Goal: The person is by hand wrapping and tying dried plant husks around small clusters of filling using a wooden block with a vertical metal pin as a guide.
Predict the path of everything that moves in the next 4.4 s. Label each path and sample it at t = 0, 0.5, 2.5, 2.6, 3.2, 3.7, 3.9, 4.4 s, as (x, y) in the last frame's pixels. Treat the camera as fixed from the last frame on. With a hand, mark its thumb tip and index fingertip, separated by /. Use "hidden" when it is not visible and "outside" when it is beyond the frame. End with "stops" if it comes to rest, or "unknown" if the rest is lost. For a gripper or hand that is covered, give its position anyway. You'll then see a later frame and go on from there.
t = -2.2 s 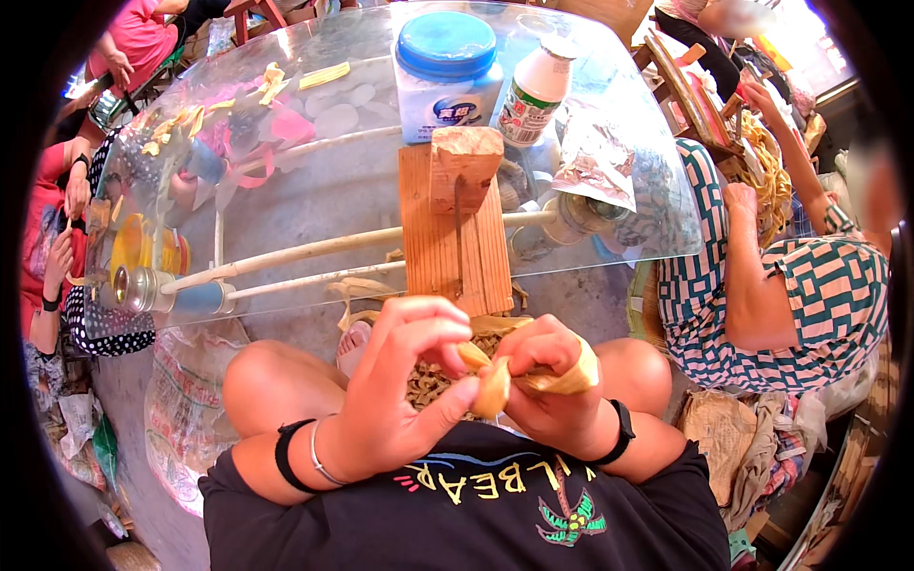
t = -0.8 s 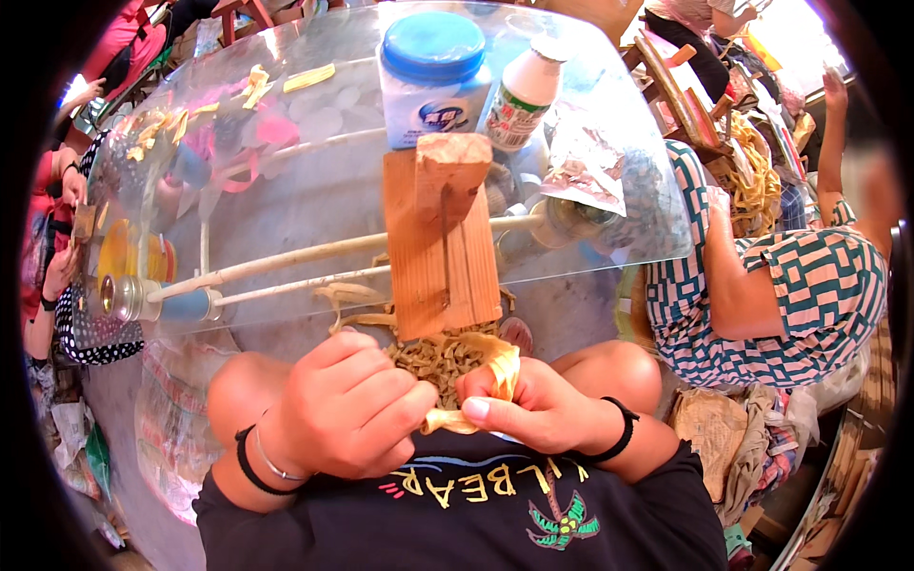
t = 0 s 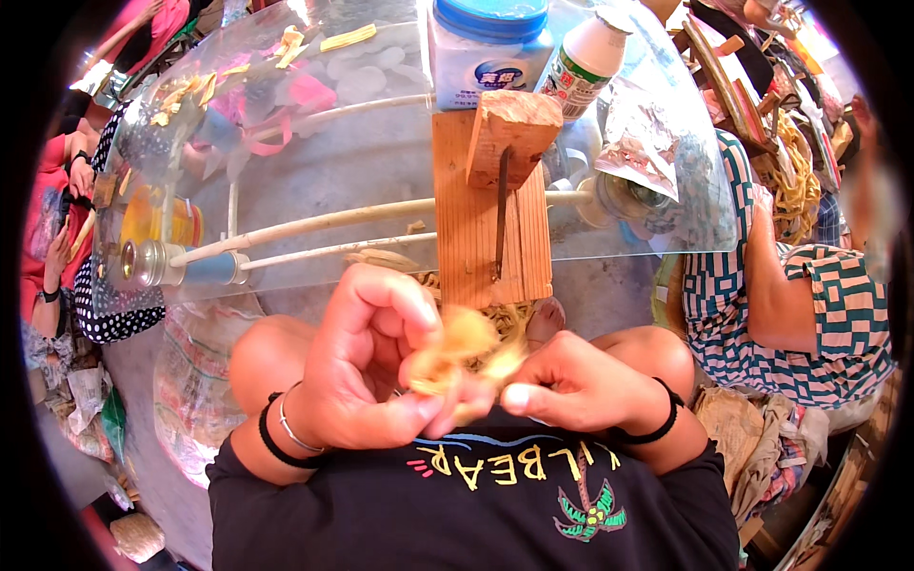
long yellow husk strip: (464, 350) (512, 259) (557, 356) (551, 364) (530, 380) (529, 349) (520, 356) (535, 373)
left hand: (438, 410)/(421, 322) (465, 285)/(455, 258) (503, 414)/(487, 401) (489, 411)/(489, 388) (492, 371)/(491, 320) (458, 397)/(458, 355) (501, 394)/(494, 326) (464, 392)/(497, 362)
right hand: (502, 399)/(539, 411) (530, 268)/(548, 228) (517, 386)/(500, 373) (521, 390)/(505, 371) (524, 372)/(525, 353) (609, 345)/(543, 331) (588, 344)/(525, 338) (526, 396)/(526, 412)

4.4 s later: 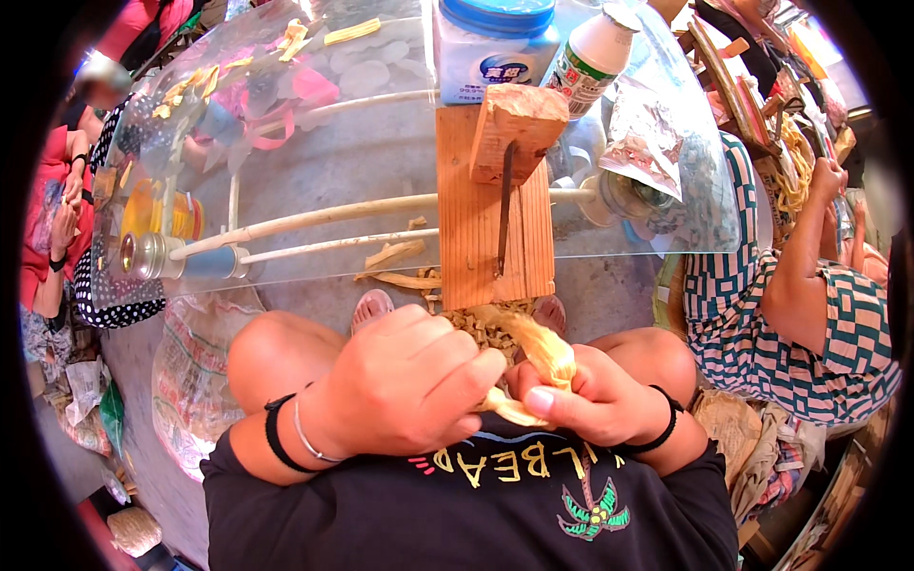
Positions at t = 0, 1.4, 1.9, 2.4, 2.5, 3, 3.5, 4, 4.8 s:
long yellow husk strip: (536, 371) (478, 365) (503, 371) (503, 237) (500, 231) (513, 317) (503, 397) (551, 369) (580, 363)
left hand: (463, 388)/(497, 359) (460, 388)/(472, 337) (465, 355)/(477, 314) (463, 260)/(448, 228) (461, 248)/(444, 226) (462, 333)/(457, 282) (484, 414)/(490, 300) (541, 439)/(553, 356) (514, 378)/(520, 321)
right hand: (525, 394)/(525, 410) (520, 398)/(524, 392) (498, 382)/(509, 390) (559, 236)/(561, 214) (558, 226)/(558, 209) (502, 360)/(501, 307) (664, 375)/(629, 381) (558, 363)/(537, 405) (517, 366)/(529, 344)

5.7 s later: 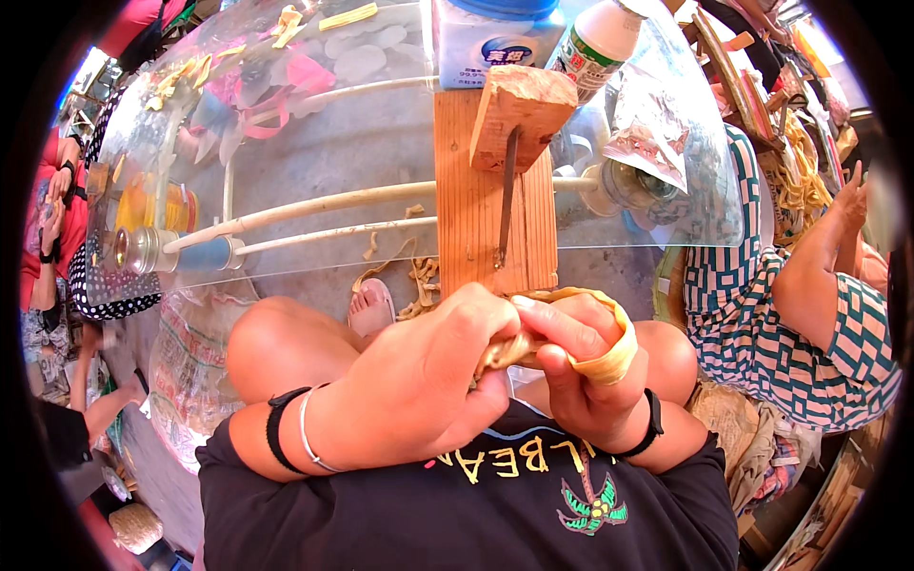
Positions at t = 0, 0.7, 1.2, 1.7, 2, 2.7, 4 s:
long yellow husk strip: (571, 357) (509, 325) (491, 329) (497, 229) (451, 222) (481, 377) (567, 373)
left hand: (502, 376)/(513, 325) (453, 350)/(426, 320) (487, 349)/(474, 308) (467, 226)/(455, 212) (428, 219)/(426, 203) (490, 409)/(493, 361) (529, 399)/(541, 381)
right hand: (528, 346)/(524, 308) (578, 288)/(562, 336) (515, 319)/(523, 290) (525, 215)/(531, 194) (533, 285)/(529, 257) (485, 402)/(498, 369) (541, 352)/(566, 351)

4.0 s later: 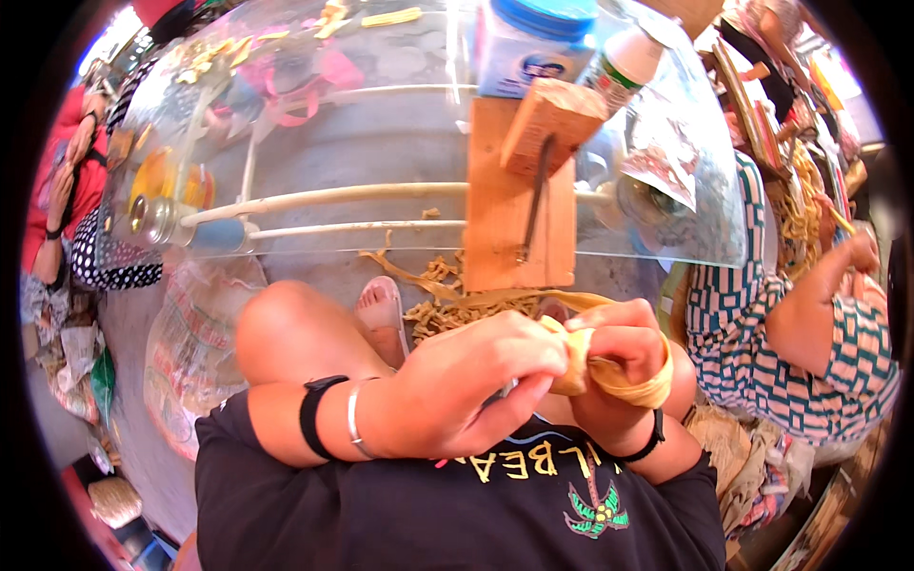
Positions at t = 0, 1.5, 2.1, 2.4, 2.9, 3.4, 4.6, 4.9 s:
long yellow husk strip: (586, 364) (569, 368) (514, 336) (519, 332) (532, 239) (507, 240) (591, 365) (576, 381)
left hand: (548, 387)/(566, 363) (453, 357)/(513, 338) (443, 326)/(430, 305) (495, 379)/(488, 318) (508, 264)/(497, 241) (469, 251)/(484, 232) (518, 417)/(512, 406) (503, 389)/(521, 355)
right hand: (558, 348)/(585, 344) (529, 362)/(543, 375) (562, 334)/(562, 379) (512, 435)/(531, 390) (574, 251)/(592, 229) (557, 329)/(562, 292) (521, 381)/(519, 366) (516, 416)/(526, 393)

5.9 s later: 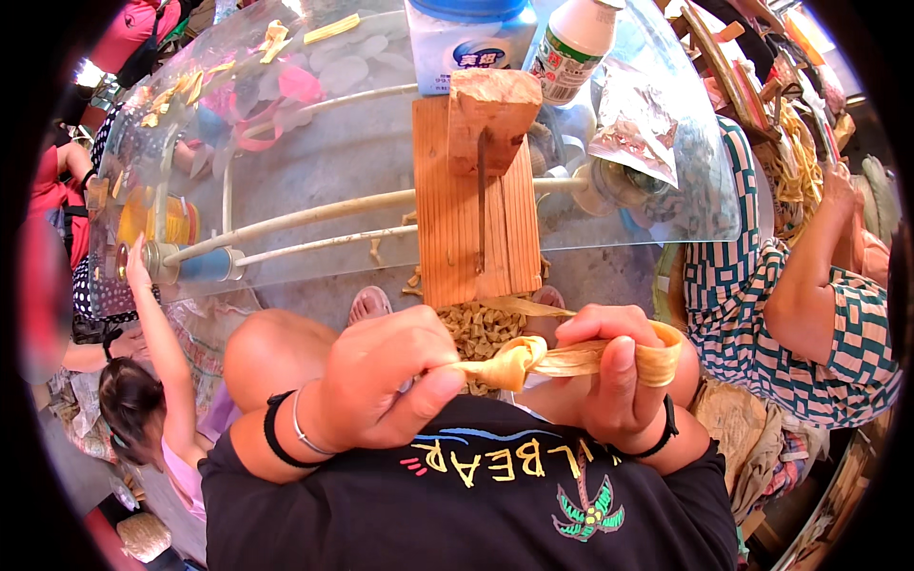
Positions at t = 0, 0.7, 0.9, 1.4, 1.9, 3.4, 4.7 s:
long yellow husk strip: (557, 361) (558, 367) (518, 389) (504, 375) (479, 376) (429, 297) (483, 452)
left hand: (467, 393)/(455, 367) (512, 400)/(516, 356) (518, 405)/(517, 367) (442, 385)/(426, 378) (461, 411)/(460, 353) (404, 278)/(411, 241) (529, 413)/(532, 377)
right hand: (612, 343)/(570, 326) (581, 349)/(538, 348) (621, 311)/(590, 383) (653, 299)/(627, 367) (495, 379)/(500, 392) (475, 342)/(470, 282) (476, 490)/(482, 475)

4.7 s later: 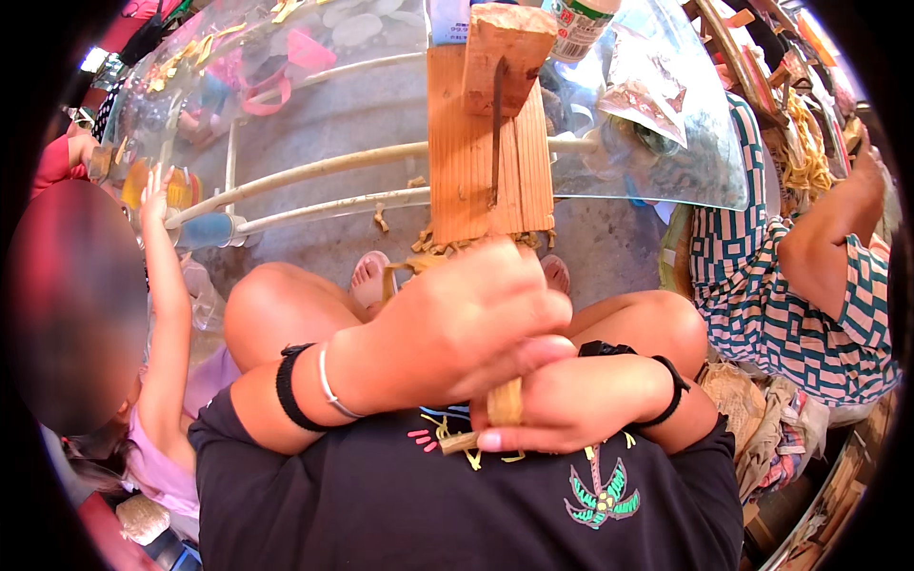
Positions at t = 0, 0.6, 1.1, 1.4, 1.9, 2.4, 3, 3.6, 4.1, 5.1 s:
long yellow husk strip: (503, 404) (613, 293) (593, 321) (557, 330) (561, 276) (606, 331) (517, 325) (517, 321) (512, 190) (492, 181)
left hand: (556, 354)/(559, 313) (526, 330)/(515, 307) (502, 325)/(507, 265) (520, 312)/(527, 258) (533, 360)/(513, 273) (472, 348)/(487, 294) (458, 350)/(450, 334) (480, 345)/(498, 285) (473, 218)/(461, 182) (466, 191)/(453, 177)
right hand: (493, 452)/(497, 437) (562, 318)/(563, 292) (520, 312)/(529, 303) (529, 319)/(558, 305) (659, 240)/(588, 268) (585, 328)/(529, 359) (650, 258)/(613, 328) (515, 339)/(517, 336) (537, 202)/(547, 176) (537, 247)/(542, 202)

